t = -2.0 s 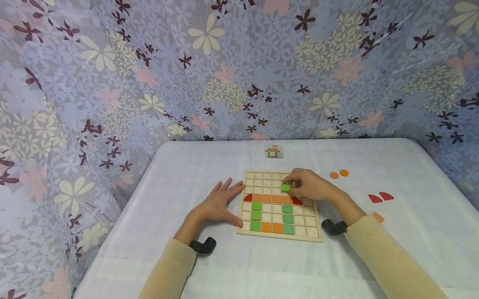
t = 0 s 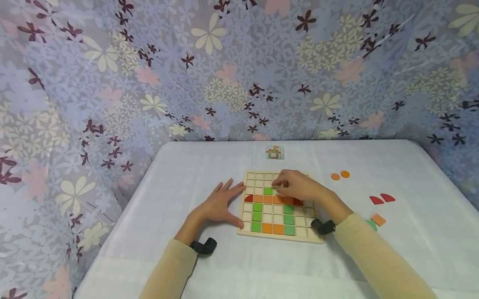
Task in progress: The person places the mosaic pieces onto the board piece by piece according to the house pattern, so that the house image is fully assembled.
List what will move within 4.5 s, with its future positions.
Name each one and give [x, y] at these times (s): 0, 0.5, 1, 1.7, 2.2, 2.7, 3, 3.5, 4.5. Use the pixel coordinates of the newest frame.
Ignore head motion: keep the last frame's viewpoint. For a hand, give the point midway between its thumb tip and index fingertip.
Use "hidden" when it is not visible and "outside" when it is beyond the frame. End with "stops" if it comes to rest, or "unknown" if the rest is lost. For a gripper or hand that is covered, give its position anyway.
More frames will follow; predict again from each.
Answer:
mint green square tile: [372, 225] [372, 225] [372, 225] [372, 225] [372, 225] [368, 223] [364, 223] [353, 218] [326, 204]
orange square tile: [379, 219] [379, 219] [379, 219] [379, 219] [379, 219] [379, 219] [376, 219] [365, 214] [339, 202]
right hand: [279, 187] [300, 186] [327, 194] [356, 210] [370, 224] [367, 222] [363, 221] [354, 216] [328, 204]

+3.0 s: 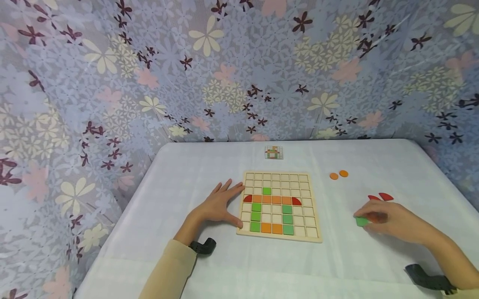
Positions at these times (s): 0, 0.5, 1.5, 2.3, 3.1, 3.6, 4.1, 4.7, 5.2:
mint green square tile: [362, 222] [351, 217] [324, 204] [306, 196] [288, 192] [281, 192] [276, 191] stops
orange square tile: [373, 218] [362, 213] [337, 202] hidden [326, 201] stops
right hand: [361, 220] [352, 216] [326, 204] [308, 196] [290, 192] [283, 192] [278, 191] [281, 187] [296, 190]

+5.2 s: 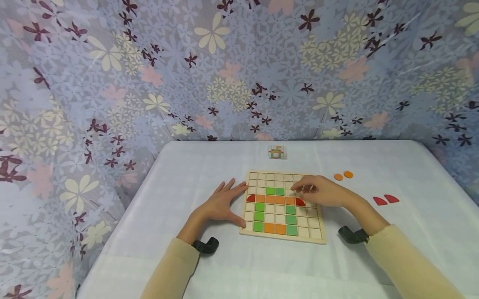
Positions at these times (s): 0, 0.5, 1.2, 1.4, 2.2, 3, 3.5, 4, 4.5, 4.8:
red quarter-circle tile: [380, 201] [380, 201] [380, 201] [380, 201] [377, 200] [355, 196] [340, 194] [322, 193] stops
red quarter-circle tile: [391, 199] [391, 199] [391, 199] [391, 199] [392, 200] [374, 197] hidden hidden hidden hidden
right hand: [300, 191] [327, 196] [367, 196] [376, 198] [377, 199] [357, 195] [344, 194] [329, 193] stops

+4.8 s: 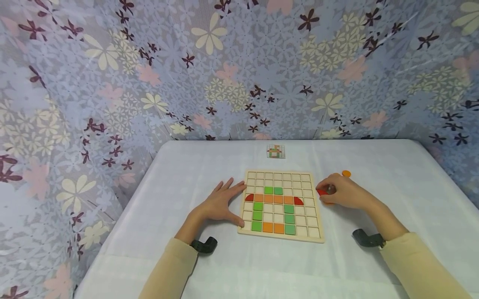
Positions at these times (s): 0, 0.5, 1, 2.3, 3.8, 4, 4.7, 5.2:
red quarter-circle tile: [322, 192] [317, 189] [301, 189] [288, 192] stops
red quarter-circle tile: hidden hidden [368, 198] [368, 198] [368, 198] [367, 197] [354, 195] [341, 193]
right hand: [323, 193] [318, 191] [302, 191] [298, 189] [364, 195] [367, 197] [356, 196] [344, 194]

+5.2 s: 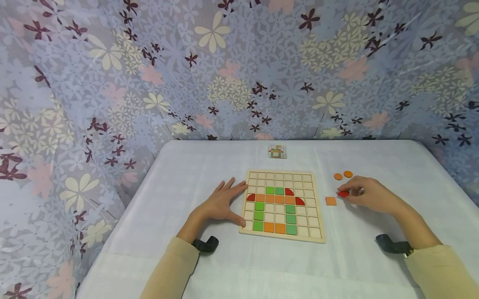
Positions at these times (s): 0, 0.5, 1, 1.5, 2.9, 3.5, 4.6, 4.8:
red quarter-circle tile: [343, 194] [337, 193] [329, 193] [321, 192] [291, 187] [277, 188] [260, 191] [260, 191]
right hand: [346, 194] [341, 194] [333, 194] [324, 193] [294, 189] [281, 187] [264, 191] [267, 191]

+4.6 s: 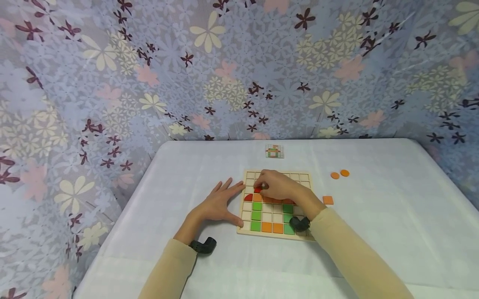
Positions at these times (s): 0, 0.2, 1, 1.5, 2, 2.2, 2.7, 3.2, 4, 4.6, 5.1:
orange square tile: [328, 200] [328, 200] [328, 200] [328, 200] [327, 200] [324, 198] [309, 192] [298, 187] [277, 183] stops
right hand: [262, 190] [265, 190] [300, 187] [319, 195] [329, 200] [325, 197] [311, 191] [299, 186] [279, 182] stops

